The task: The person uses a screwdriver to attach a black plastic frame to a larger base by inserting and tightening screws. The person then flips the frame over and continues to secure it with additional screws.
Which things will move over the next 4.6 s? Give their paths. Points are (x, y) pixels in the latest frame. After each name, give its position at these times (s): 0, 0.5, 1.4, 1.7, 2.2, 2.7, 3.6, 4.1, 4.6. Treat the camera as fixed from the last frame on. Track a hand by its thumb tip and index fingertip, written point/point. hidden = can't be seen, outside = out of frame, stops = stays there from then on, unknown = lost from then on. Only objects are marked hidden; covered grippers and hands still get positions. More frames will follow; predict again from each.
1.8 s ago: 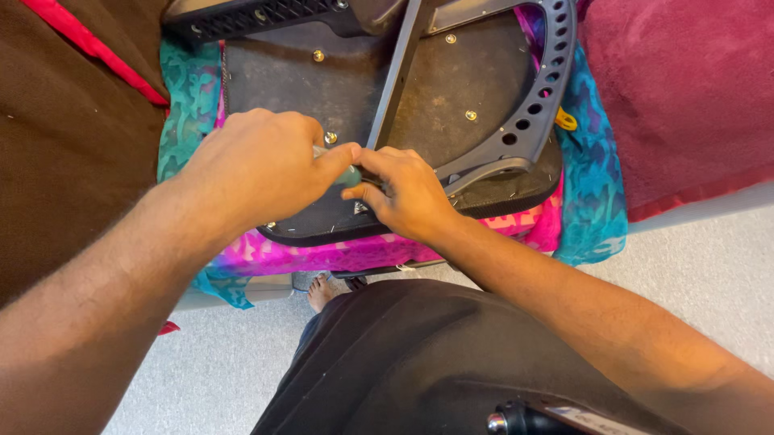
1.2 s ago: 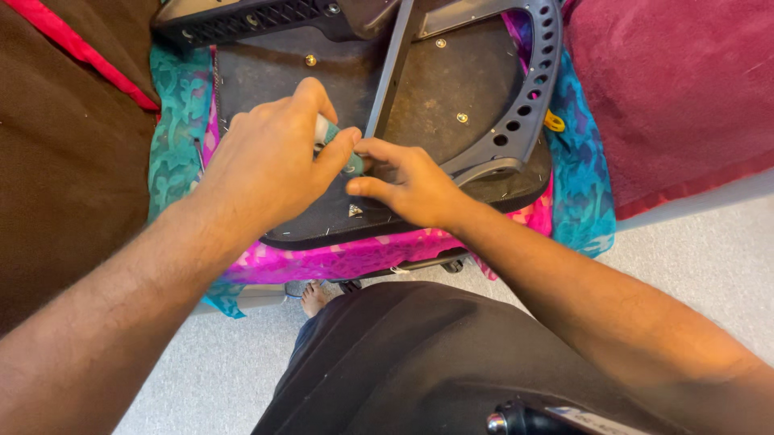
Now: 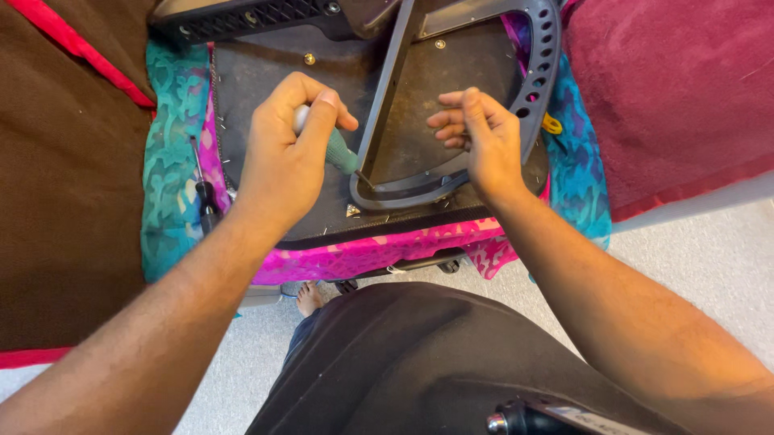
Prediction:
teal-handled screwdriver: (342, 157) (345, 153) (522, 135) (533, 153) (488, 184) (471, 217) (435, 216) (423, 220) (417, 223)
black plastic armrest frame: (520, 126) (520, 126) (512, 157) (514, 154) (519, 150) (485, 80) (452, 73) stops
left hand: (336, 91)/(342, 106) (335, 79)/(351, 87) (403, 166)/(386, 152) (418, 154)/(405, 140) (440, 122)/(436, 129) (405, 91)/(397, 89) (395, 53)/(375, 49) (366, 59)/(359, 74) (367, 62)/(360, 76)
right hand: (472, 91)/(443, 99) (468, 95)/(450, 98) (505, 141)/(534, 106) (563, 125)/(602, 107) (512, 191)/(536, 184) (498, 240)/(502, 221) (441, 236)/(443, 216) (433, 237)/(431, 222) (430, 240)/(425, 227)

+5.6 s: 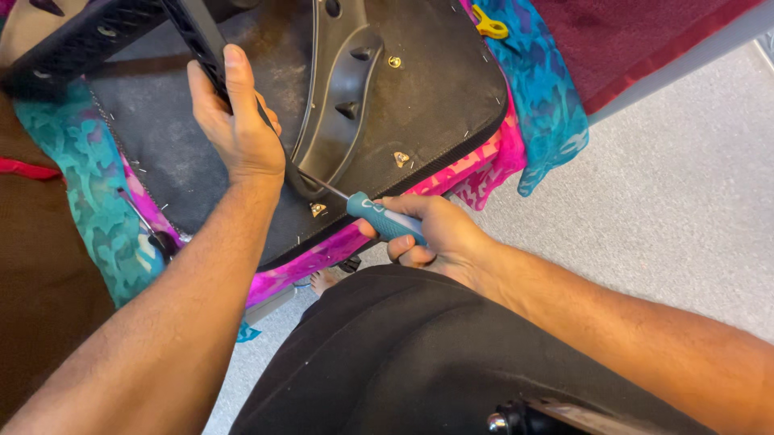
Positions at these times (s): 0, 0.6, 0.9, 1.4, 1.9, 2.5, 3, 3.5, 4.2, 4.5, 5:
teal-handled screwdriver: (365, 209) (355, 199) (356, 204) (348, 195) (354, 191) (342, 191) (357, 195) (390, 171) (373, 160) stops
black plastic armrest frame: (333, 27) (332, 26) (331, 26) (338, 29) (326, 19) (325, 21) (322, 30) (327, 64) (330, 59) stops
left hand: (230, 51)/(237, 71) (222, 44)/(236, 66) (222, 42)/(236, 69) (234, 39)/(240, 66) (212, 39)/(227, 63) (211, 39)/(223, 58) (210, 42)/(225, 60) (228, 80)/(234, 98) (223, 51)/(228, 76) (250, 61)/(238, 69) (255, 110)/(231, 101)
right hand: (387, 200)/(372, 209) (370, 221)/(359, 183) (381, 199)/(368, 209) (362, 222)/(354, 185) (373, 183)/(360, 207) (354, 209)/(344, 179) (381, 187)/(363, 194) (406, 186)/(396, 166) (382, 173)/(373, 151) (383, 172)/(376, 155) (386, 169)/(377, 165)

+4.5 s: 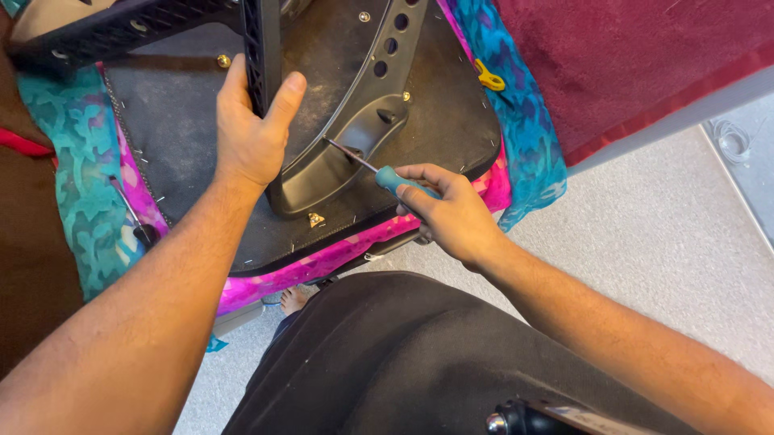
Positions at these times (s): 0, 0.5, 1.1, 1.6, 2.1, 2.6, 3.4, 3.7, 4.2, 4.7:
teal-handled screwdriver: (388, 179) (388, 181) (377, 177) (369, 174) (363, 181) (379, 188) stops
black plastic armrest frame: (374, 85) (367, 85) (363, 78) (356, 83) (358, 86) (358, 77) (374, 83) (373, 80) (365, 77) (365, 84)
left hand: (300, 75)/(284, 81) (290, 119)/(269, 108) (274, 109)/(247, 64) (248, 92)/(216, 59) (251, 68)/(240, 78) (286, 49)/(258, 55) (288, 31)/(268, 69) (302, 36)/(276, 66) (289, 66)/(272, 63) (285, 68)/(277, 55)
right hand: (398, 190)/(392, 174) (401, 188)/(392, 184) (391, 192)/(387, 167) (378, 188)/(369, 164) (370, 195)/(363, 172) (396, 210)/(385, 176) (390, 216)/(383, 176) (393, 211)/(388, 175) (399, 199)/(387, 197) (395, 184)/(383, 195)

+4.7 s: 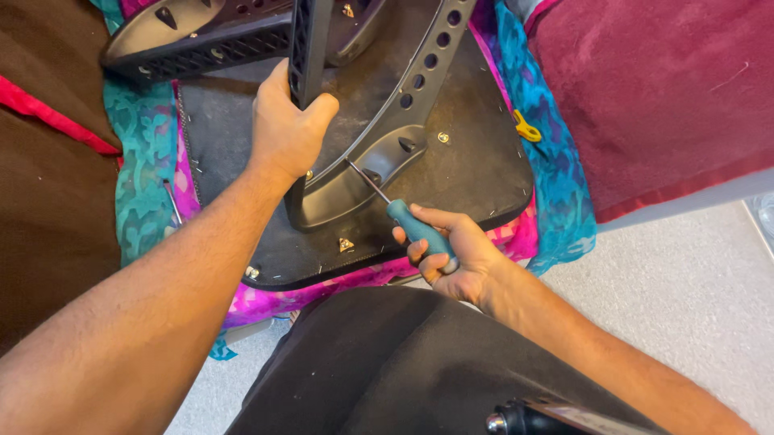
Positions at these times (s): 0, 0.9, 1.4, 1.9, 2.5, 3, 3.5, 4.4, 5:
teal-handled screwdriver: (400, 213) (400, 206) (399, 205) (399, 199) (425, 201) (421, 205) (410, 217) (433, 196) (448, 188)
black plastic armrest frame: (398, 115) (390, 109) (388, 107) (394, 110) (330, 159) (318, 176) (317, 174) (344, 164) (353, 151)
left hand: (327, 98)/(322, 86) (314, 97)/(306, 86) (310, 94)/(303, 86) (316, 86)/(312, 74) (276, 65)/(262, 54) (295, 100)/(294, 29) (319, 177)/(303, 163) (359, 152)/(359, 128) (372, 149)/(373, 130)
right hand: (418, 207)/(406, 216) (403, 231)/(402, 218) (405, 229)/(406, 205) (417, 195)/(403, 206) (426, 218)/(431, 199) (426, 226)/(429, 204) (416, 237)/(420, 215) (438, 210)/(441, 193) (452, 204)/(454, 188)

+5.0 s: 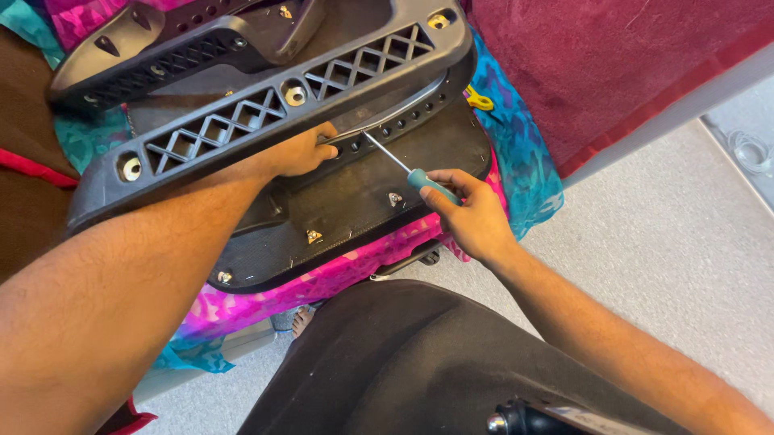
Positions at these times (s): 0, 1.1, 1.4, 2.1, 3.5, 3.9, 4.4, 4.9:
teal-handled screwdriver: (418, 180) (389, 135) (394, 115) (375, 113) (379, 111) (375, 108) (375, 101) (375, 101)
black plastic armrest frame: (324, 158) (329, 164) (333, 157) (343, 152) (317, 163) (307, 166) stops
left hand: (342, 153)/(340, 135) (342, 157)/(341, 143) (350, 155)/(344, 142) (359, 150)/(343, 135) (320, 163)/(322, 141) (316, 164)/(317, 142) (315, 165)/(316, 142) (311, 163)/(305, 146)
right hand: (424, 195)/(425, 180) (403, 148)/(397, 123) (399, 137)/(404, 111) (381, 134)/(384, 107) (378, 135)/(386, 104) (377, 134)/(387, 104) (375, 128)/(385, 102) (376, 128)/(386, 101)

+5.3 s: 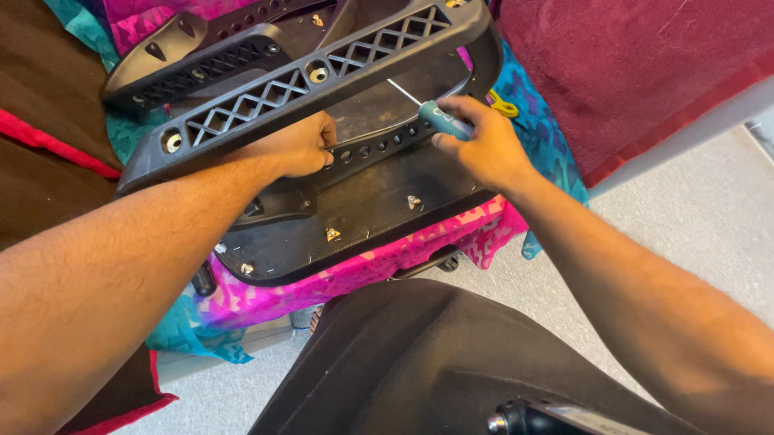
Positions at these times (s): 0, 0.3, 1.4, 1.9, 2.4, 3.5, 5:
teal-handled screwdriver: (432, 114) (410, 124) (437, 129) (435, 128) (437, 137) (404, 212) (410, 214)
black plastic armrest frame: (323, 167) (325, 167) (372, 151) (360, 162) (341, 164) stops
left hand: (331, 162)/(328, 151) (330, 162)/(329, 147) (391, 146)/(379, 135) (367, 157)/(360, 150) (341, 161)/(326, 153) (332, 173)/(328, 165) (337, 167)/(321, 157)
right hand: (432, 138)/(439, 103) (421, 143)/(411, 114) (444, 144)/(444, 123) (439, 147)/(440, 121) (441, 158)/(447, 130) (426, 215)/(406, 212) (426, 219)/(418, 227)

